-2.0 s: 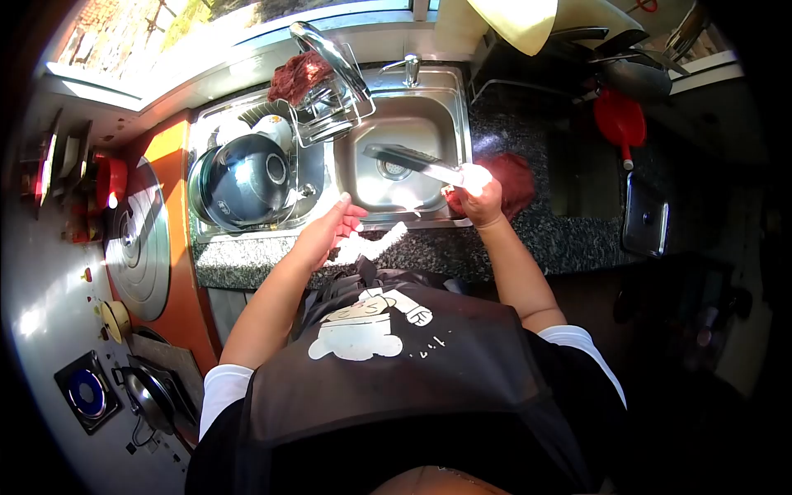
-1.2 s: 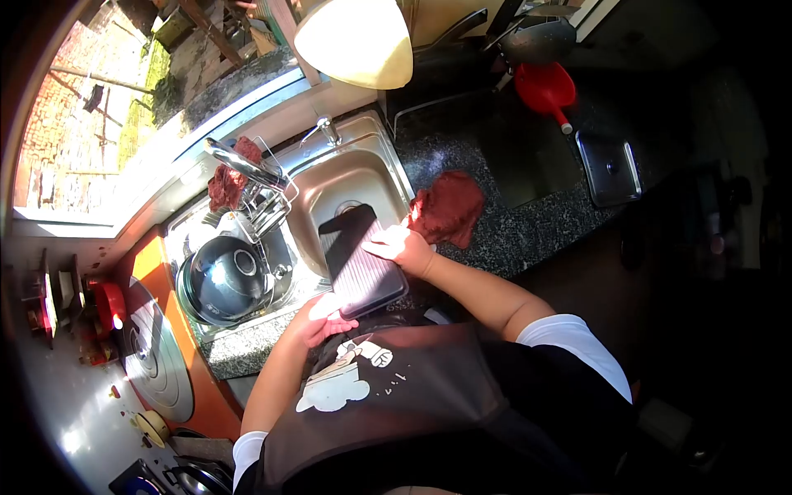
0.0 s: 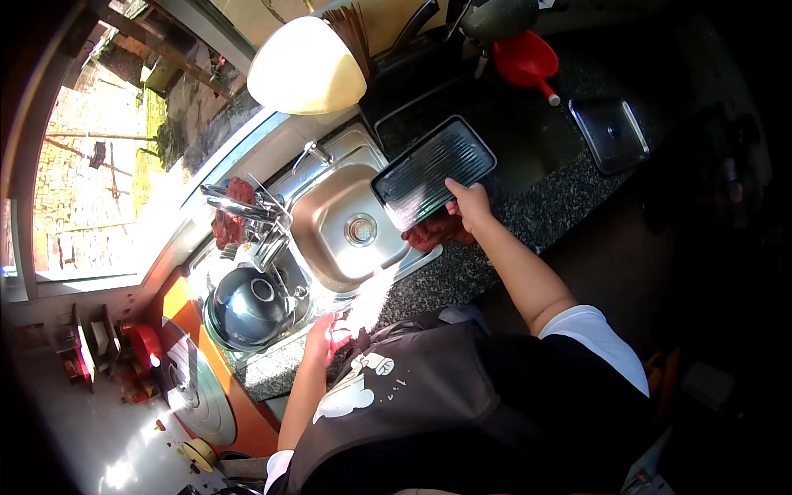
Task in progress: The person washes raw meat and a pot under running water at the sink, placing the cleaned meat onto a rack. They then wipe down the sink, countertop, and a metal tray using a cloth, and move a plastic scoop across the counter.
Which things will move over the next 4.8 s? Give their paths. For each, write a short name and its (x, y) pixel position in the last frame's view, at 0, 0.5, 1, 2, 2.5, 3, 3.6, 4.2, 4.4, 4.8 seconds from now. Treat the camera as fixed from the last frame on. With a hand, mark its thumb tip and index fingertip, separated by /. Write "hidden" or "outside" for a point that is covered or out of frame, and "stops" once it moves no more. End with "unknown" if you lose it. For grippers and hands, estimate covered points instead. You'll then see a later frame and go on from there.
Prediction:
black ribbed rectangular tray: (433, 172) (423, 136) (412, 123) hidden hidden hidden hidden hidden hidden hidden
dark red cleaning cloth: (438, 230) (438, 230) (438, 230) (445, 56) (449, 56) (452, 66) (388, 116) (361, 156) (359, 151) (359, 141)
right hand: (447, 179)/(448, 189) (451, 135)/(457, 141) (425, 119)/(426, 128) (421, 71)/(435, 64) (430, 62)/(441, 61) (421, 72)/(428, 68) (356, 136)/(358, 130) (371, 171)/(365, 152) (366, 155)/(360, 140) (366, 155)/(363, 146)

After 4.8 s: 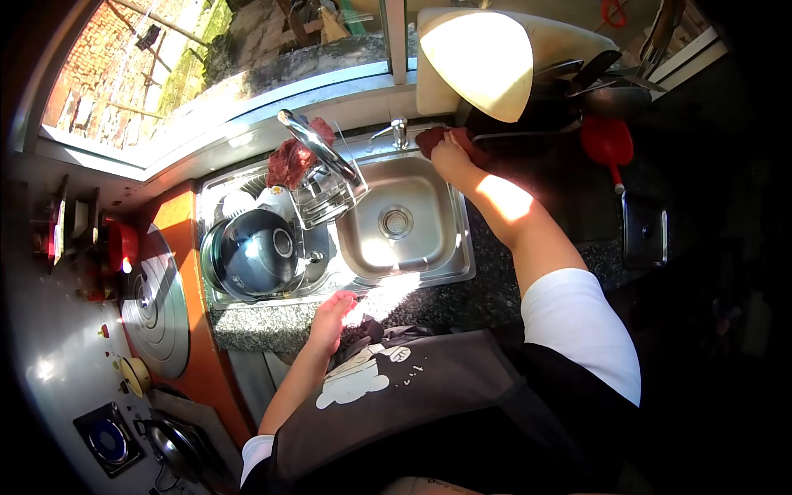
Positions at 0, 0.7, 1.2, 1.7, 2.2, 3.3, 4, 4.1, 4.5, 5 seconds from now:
dark red cleaning cloth: (448, 142) (457, 255) (443, 168) (441, 155) (387, 138) (406, 146) (377, 163) (361, 153) (389, 150) (416, 157)
left hand: (349, 299)/(354, 297) (339, 301)/(346, 303) (334, 305)/(339, 305) (337, 306)/(343, 305) (345, 300)/(351, 299) (340, 303)/(345, 299) (340, 307)/(345, 303) (343, 304)/(349, 301) (347, 297)/(353, 293) (346, 303)/(351, 299)
right hand: (440, 156)/(440, 146) (459, 294)/(448, 269) (437, 186)/(433, 167) (436, 162)/(432, 157) (363, 156)/(366, 146) (395, 148)/(411, 132) (368, 189)/(377, 155) (354, 185)/(350, 146) (400, 170)/(386, 147) (394, 188)/(403, 150)

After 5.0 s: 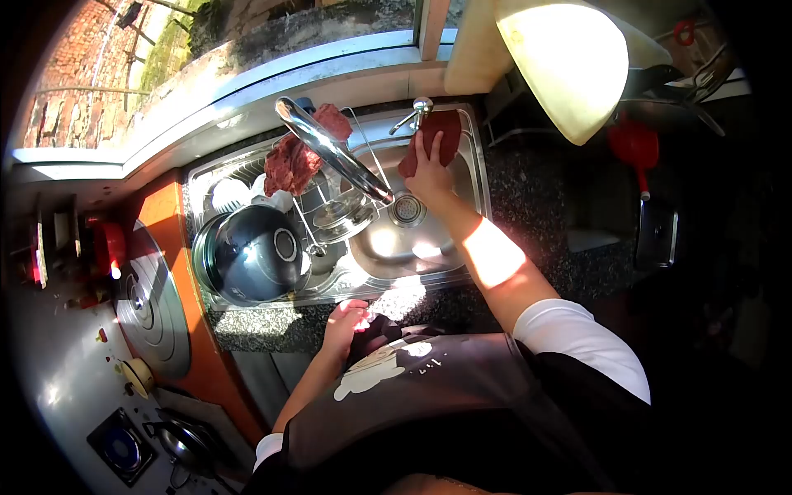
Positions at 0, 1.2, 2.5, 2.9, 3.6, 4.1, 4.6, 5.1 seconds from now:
dark red cleaning cloth: (433, 139) (459, 153) (337, 225) (345, 166) (298, 209) (332, 208) (327, 242) (322, 275)
left hand: (360, 311)/(365, 305) (362, 309)/(367, 303) (337, 330)/(342, 325) (341, 335)/(345, 330) (339, 335)/(342, 329) (331, 326)/(335, 319) (332, 198)/(317, 179) (297, 371)/(301, 365)
right hand: (411, 178)/(422, 135) (455, 151)/(466, 120) (323, 219)/(316, 199) (308, 179)/(312, 162) (289, 196)/(297, 196) (325, 215)/(322, 201) (340, 272)/(333, 249) (317, 295)/(319, 288)

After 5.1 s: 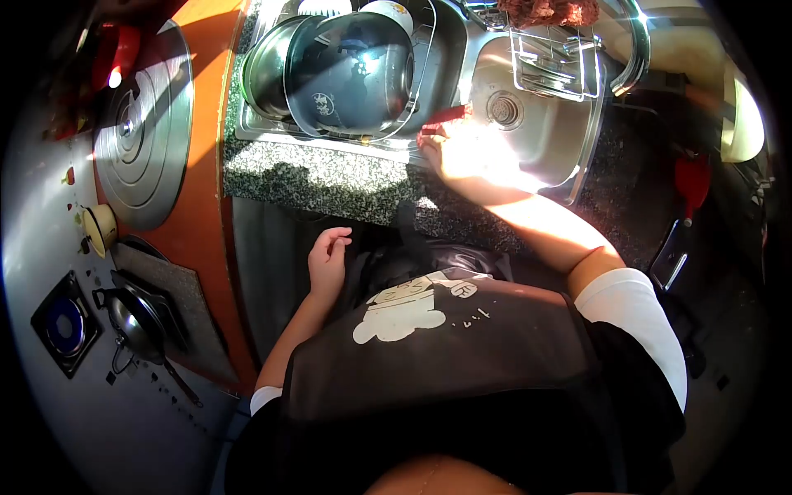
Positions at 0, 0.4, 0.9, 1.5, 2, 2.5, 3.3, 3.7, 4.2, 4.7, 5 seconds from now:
dark red cleaning cloth: (448, 126) (471, 174) (249, 176) (578, 219) (601, 231) (593, 157) (542, 31) (588, 72) (592, 60) (534, 169) (502, 101)
left hand: (340, 239)/(347, 233) (324, 241)/(332, 236) (283, 253)/(292, 246) (318, 224)/(329, 219) (395, 215)/(405, 210) (432, 217)/(442, 210) (406, 222)/(413, 214) (398, 213)/(406, 205) (411, 216)/(422, 208) (513, 197)/(521, 135) (467, 99)/(486, 53)
right hand: (431, 147)/(433, 140) (463, 187)/(461, 180) (265, 207)/(251, 185) (559, 227)/(586, 223) (584, 231)/(608, 235) (569, 185)/(583, 168) (540, 55)/(544, 39) (568, 86)/(594, 73) (573, 78)/(601, 59) (539, 190)/(538, 154) (557, 203)/(590, 105)

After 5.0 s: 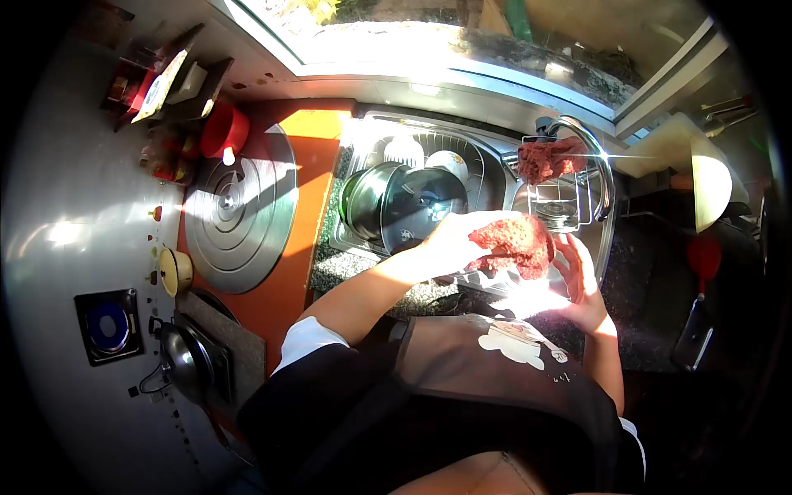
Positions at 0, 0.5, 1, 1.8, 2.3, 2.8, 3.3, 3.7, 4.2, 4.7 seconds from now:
dark red cleaning cloth: (514, 245) (382, 113) (467, 123) (498, 148) (490, 189) (540, 293) (527, 307) (579, 310) (571, 232) (569, 249)
left hand: (494, 246)/(506, 216) (374, 130)/(380, 120) (471, 137)/(477, 124) (490, 179)/(497, 166) (495, 200)/(495, 195) (547, 308)/(545, 304) (505, 316)/(510, 312) (499, 314)/(504, 302) (516, 266)/(523, 243) (518, 189)/(529, 184)
right hand: (548, 302)/(569, 237) (560, 355)/(563, 344) (552, 370)/(554, 364) (530, 398)/(533, 391) (518, 422)/(524, 417) (521, 407)/(525, 401) (522, 332)/(529, 310) (591, 320)/(588, 316) (575, 240)/(579, 233) (573, 241)/(572, 234)

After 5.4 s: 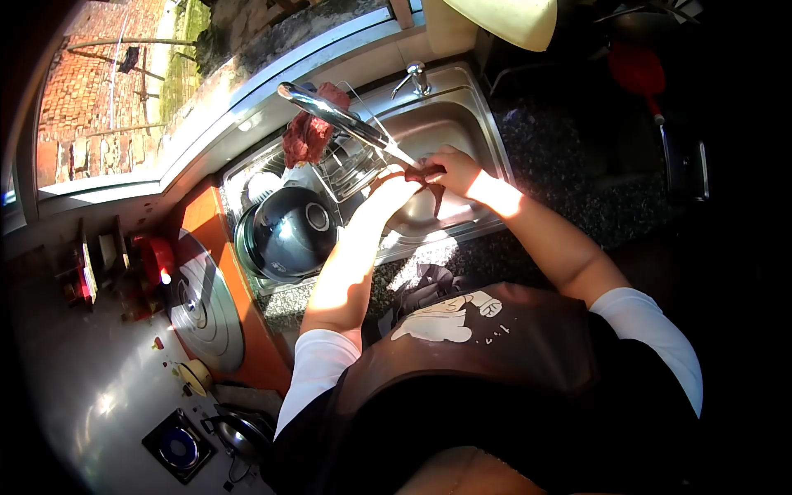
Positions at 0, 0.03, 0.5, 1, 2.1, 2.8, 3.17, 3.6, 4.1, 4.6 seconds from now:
dark red cleaning cloth: (427, 182) (427, 182) (422, 175) (429, 163) (434, 155) (432, 180) (435, 187) (434, 177) (444, 181) hidden
left hand: (421, 183)/(417, 173) (420, 184)/(415, 174) (406, 160)/(407, 154) (420, 165)/(407, 146) (428, 159)/(438, 157) (422, 168)/(442, 170) (427, 176)/(442, 180) (431, 188)/(428, 178) (432, 169)/(435, 166) (474, 185)/(472, 180)
right hand: (428, 182)/(427, 166) (428, 182)/(427, 166) (428, 158)/(424, 154) (432, 155)/(431, 143) (405, 188)/(405, 182) (430, 145)/(422, 149) (423, 157)/(418, 157) (431, 178)/(430, 162) (452, 173)/(454, 167) (438, 189)/(430, 192)

